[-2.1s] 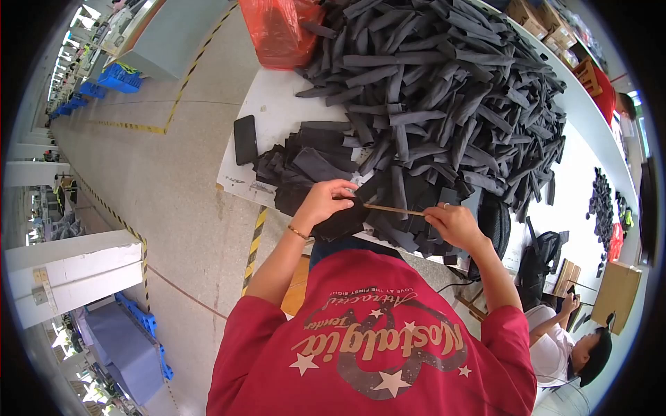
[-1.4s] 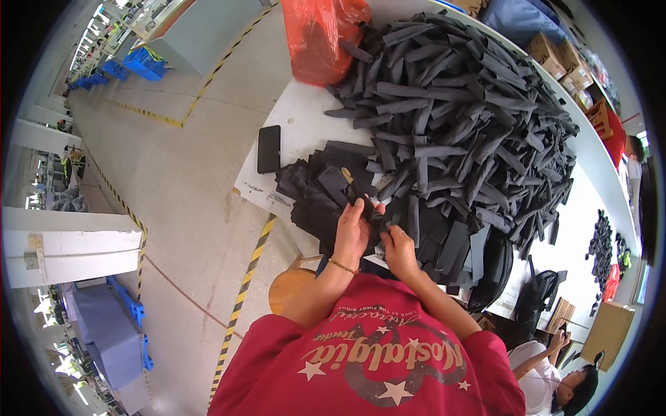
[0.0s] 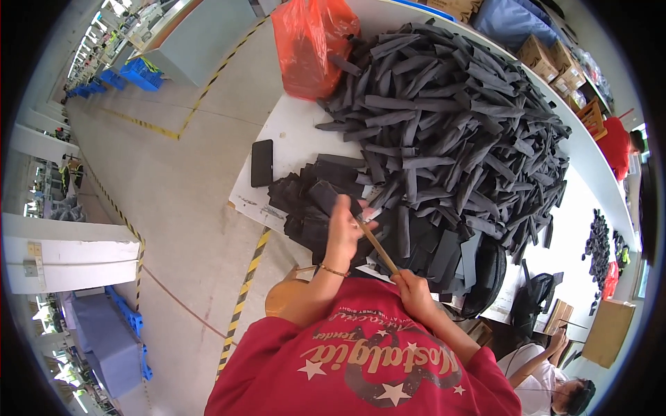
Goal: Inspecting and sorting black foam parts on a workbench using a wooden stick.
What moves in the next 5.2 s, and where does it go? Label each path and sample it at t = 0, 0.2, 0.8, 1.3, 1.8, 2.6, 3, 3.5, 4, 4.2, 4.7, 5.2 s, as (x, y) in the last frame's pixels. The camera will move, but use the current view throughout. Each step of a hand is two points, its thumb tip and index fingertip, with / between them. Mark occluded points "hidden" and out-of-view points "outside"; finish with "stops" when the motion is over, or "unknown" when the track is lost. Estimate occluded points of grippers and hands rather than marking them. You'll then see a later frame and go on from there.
wooden stick: (377, 245) (376, 266) (360, 203) (478, 142) (429, 169) (397, 234) (359, 224) (364, 231) (387, 243) (377, 252) (374, 198) (472, 105)
dark gray fabric sleeve: (354, 209) (341, 217) (357, 224) (412, 189) (468, 75) stops
dark gray fabric sleeve: hidden hidden hidden hidden (341, 240) (362, 232) (361, 226) (355, 212) (374, 221) (356, 217) (372, 219) (416, 186)
left hand: (339, 193)/(355, 196) (323, 179)/(333, 182) (333, 184)/(343, 194) (379, 236)/(378, 247) (363, 240)/(359, 239) (371, 230)/(372, 228) (351, 211)/(360, 210) (351, 194)/(356, 201) (351, 190)/(371, 197) (344, 190)/(354, 202) (348, 186)/(358, 194) (402, 206)/(405, 224)
right hand: (396, 279)/(396, 278) (403, 299)/(403, 300) (365, 247)/(367, 242) (444, 166)/(440, 177) (447, 206)/(444, 200) (420, 243)/(418, 236) (378, 244)/(383, 247) (378, 259)/(380, 258) (400, 267)/(401, 269) (396, 280)/(398, 282) (380, 230)/(385, 229) (446, 148)/(442, 151)

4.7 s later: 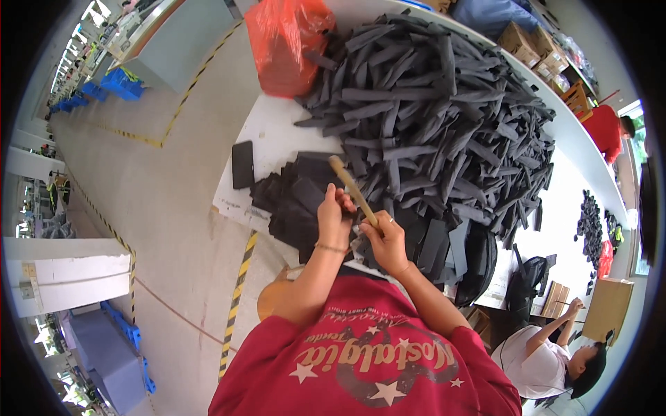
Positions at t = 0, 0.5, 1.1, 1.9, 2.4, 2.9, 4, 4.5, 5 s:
wooden stick: (355, 193) (448, 93) (415, 165) (370, 233) (337, 223) (367, 247) (408, 106) (375, 232) (361, 234)
dark gray fabric sleeve: (355, 215) (395, 178) hidden hidden hidden hidden hidden hidden hidden
dark gray fabric sleeve: hidden hidden (323, 237) (370, 234) (341, 227) (326, 220) hidden hidden hidden
dark gray fabric sleeve: hidden hidden hidden hidden hidden hidden (312, 235) (320, 233) (341, 233)
left hand: (329, 183)/(339, 191) (383, 200)/(387, 218) (341, 230)/(335, 227) (369, 242)/(369, 236) (328, 206)/(337, 210) (291, 189)/(304, 196) (326, 241)/(324, 238) (324, 231)/(323, 228) (348, 234)/(348, 231)
right hand: (363, 225)/(368, 224) (423, 138)/(420, 142) (430, 200)/(430, 194) (392, 242)/(387, 233) (358, 247)/(358, 243) (386, 272)/(393, 270) (430, 144)/(428, 138) (404, 238)/(398, 230) (380, 238)/(375, 229)

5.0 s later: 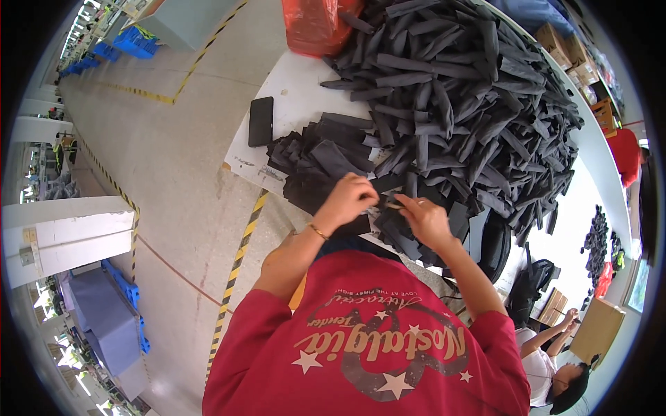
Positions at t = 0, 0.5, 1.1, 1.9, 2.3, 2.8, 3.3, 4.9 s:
wooden stick: (387, 205) (351, 188) (385, 213) (491, 31) (460, 18) (398, 207) (402, 207) (350, 182)
dark gray fabric sleeve: (366, 201) (358, 195) (341, 180) (432, 69) hidden hidden hidden hidden
dark gray fabric sleeve: hidden hidden hidden hidden (335, 194) (341, 198) (343, 196) (353, 190)
left hand: (374, 203)/(374, 199) (345, 172)/(354, 172) (320, 149)/(330, 154) (377, 208)/(377, 223) (337, 214)/(334, 213) (348, 201)/(345, 198) (350, 198)/(348, 192) (347, 177)/(355, 177)
right hand: (406, 212)/(402, 202) (376, 215)/(375, 207) (400, 242)/(411, 225) (460, 50)/(453, 66) (458, 48)/(456, 57) (423, 223)/(424, 218) (428, 220)/(427, 213) (368, 212)/(372, 216)

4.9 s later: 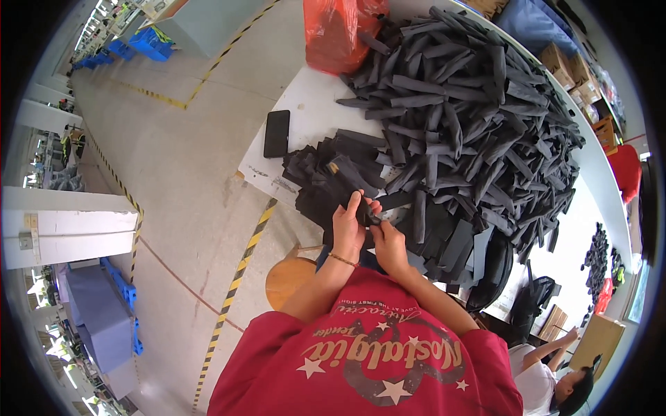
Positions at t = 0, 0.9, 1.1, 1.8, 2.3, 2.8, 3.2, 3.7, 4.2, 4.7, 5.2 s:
wooden stick: (358, 198) (409, 212) (404, 164) (473, 98) (409, 202) (409, 232) (402, 233) (363, 198) (398, 239) (394, 162) (514, 97)
dark gray fabric sleeve: (361, 205) (383, 212) (391, 201) (447, 99) stops
dark gray fabric sleeve: hidden hidden hidden (355, 237) (358, 236) (359, 234) (372, 226) (372, 207) (361, 200) (411, 199) hidden
left hand: (355, 192)/(363, 192) (344, 168)/(357, 176) (381, 181)/(383, 189) (359, 207)/(358, 206) (369, 241)/(365, 229) (360, 231)/(359, 229) (374, 226)/(373, 225) (369, 197)/(376, 198) (338, 167)/(348, 175) (412, 206)/(412, 211) (370, 234)/(368, 233)
right hand: (374, 227)/(378, 230) (394, 235)/(403, 224) (397, 198)/(401, 201) (469, 127)/(487, 127) (429, 229)/(432, 225) (437, 245)/(438, 240) (427, 241)/(425, 232) (385, 227)/(389, 228) (413, 266)/(421, 262) (422, 183)/(424, 183) (501, 129)/(509, 126)

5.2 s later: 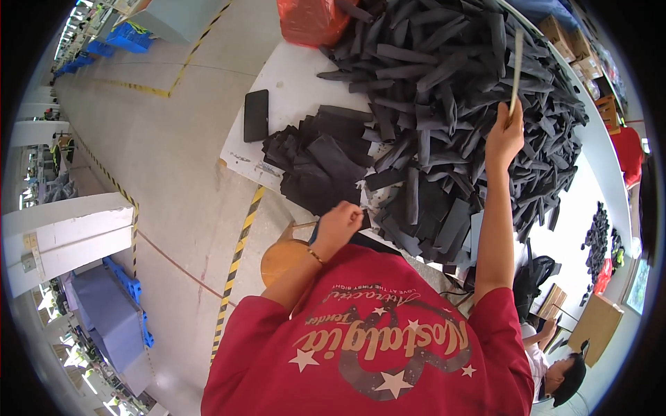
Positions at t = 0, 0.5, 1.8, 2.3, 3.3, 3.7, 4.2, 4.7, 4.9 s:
wooden stick: (517, 73) (442, 175) (399, 224) (396, 205) (357, 186) (370, 178) (381, 237) (410, 151) (432, 147)
dark gray fabric sleeve: (354, 220) (349, 221) (359, 220) (338, 205) (361, 193) (377, 194) (347, 189) (382, 180) (394, 198)
left hand: (361, 217)/(360, 216) (358, 231)/(355, 226) (366, 223)/(364, 218) (347, 205)/(342, 200) (349, 179)/(358, 177) (366, 177)/(373, 176) (331, 142)/(337, 147) (358, 143)/(366, 152) (387, 166)/(392, 169)
right hand: (503, 107)/(511, 104) (459, 208)/(468, 198) (431, 234)/(426, 227) (431, 229)/(429, 221) (380, 217)/(385, 220) (384, 219)/(388, 221) (399, 268)/(402, 267) (388, 185)/(404, 172) (406, 188)/(408, 188)

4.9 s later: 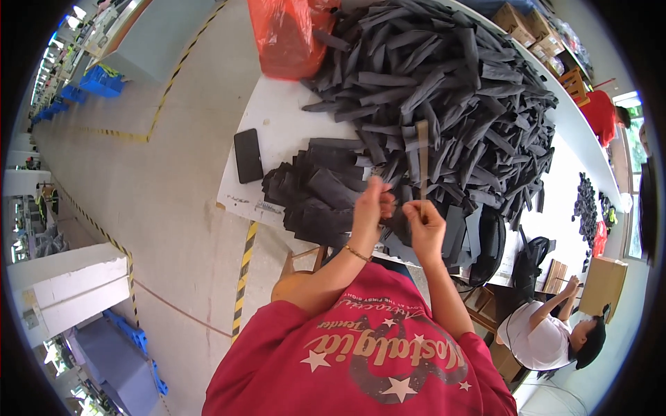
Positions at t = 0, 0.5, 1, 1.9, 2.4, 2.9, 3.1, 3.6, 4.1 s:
wooden stick: (424, 164) (469, 104) (411, 191) (403, 224) (358, 213) (379, 240) (397, 275) (410, 236) (421, 222)
dark gray fabric sleeve: (396, 216) (420, 186) (422, 120) stops
dark gray fabric sleeve: hidden (333, 222) (333, 222) (346, 219) (360, 215) (354, 211) (340, 204) (385, 190) (390, 178)
left hand: (384, 188)/(388, 190) (396, 222)/(395, 235) (343, 221)/(342, 220) (359, 215)/(356, 212) (352, 196)/(356, 188) (342, 176)/(352, 179) (309, 158)/(322, 159) (392, 161)/(403, 166) (360, 144)/(398, 163)
right hand: (406, 206)/(407, 205) (446, 147)/(448, 147) (442, 209)/(442, 198) (435, 236)/(431, 227) (384, 237)/(380, 226) (399, 264)/(401, 264) (420, 290)/(422, 288) (430, 269)/(429, 271) (440, 251)/(437, 259)

